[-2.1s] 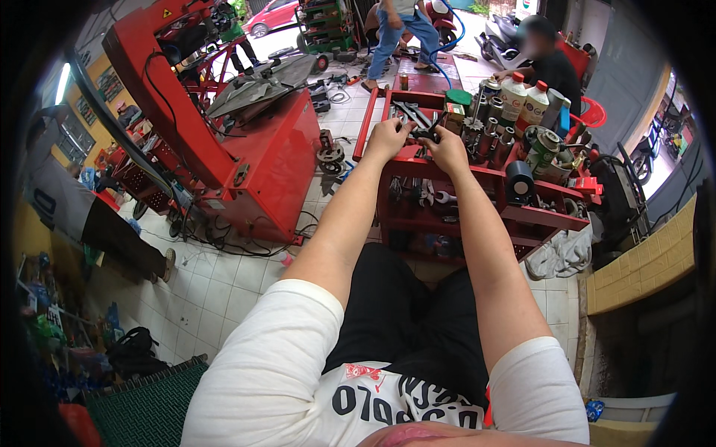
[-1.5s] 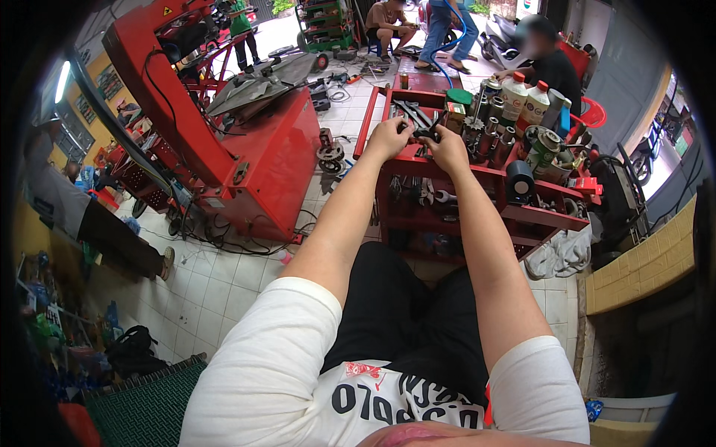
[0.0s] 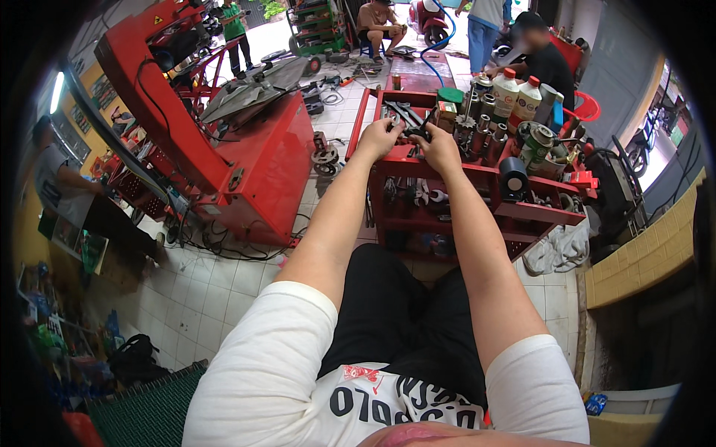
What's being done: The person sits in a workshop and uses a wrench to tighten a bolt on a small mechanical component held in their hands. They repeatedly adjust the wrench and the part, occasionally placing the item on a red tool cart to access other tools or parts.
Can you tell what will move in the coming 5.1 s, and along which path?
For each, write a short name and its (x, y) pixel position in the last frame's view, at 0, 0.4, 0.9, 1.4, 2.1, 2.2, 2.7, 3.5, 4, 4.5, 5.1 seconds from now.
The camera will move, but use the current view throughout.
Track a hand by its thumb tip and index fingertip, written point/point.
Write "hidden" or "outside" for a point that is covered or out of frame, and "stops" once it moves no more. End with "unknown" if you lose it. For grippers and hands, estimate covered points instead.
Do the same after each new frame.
right hand: (413, 136)/(423, 132) (417, 138)/(424, 130) (409, 143)/(419, 133) (412, 150)/(414, 144) (409, 151)/(406, 144) (409, 153)/(406, 145) (419, 151)/(418, 144) (425, 150)/(420, 140) stops

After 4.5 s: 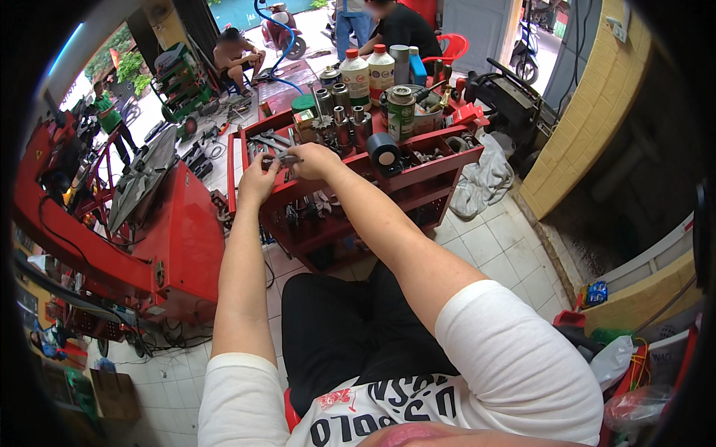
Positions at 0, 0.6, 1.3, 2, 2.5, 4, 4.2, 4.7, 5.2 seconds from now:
left hand: (275, 158)/(272, 162) (276, 158)/(272, 163) (269, 159)/(265, 167) (276, 167)/(268, 166) (284, 172)/(276, 168) stops
right hand: (296, 167)/(290, 158) (295, 167)/(290, 159) (295, 164)/(295, 152) (301, 166)/(302, 154) stops

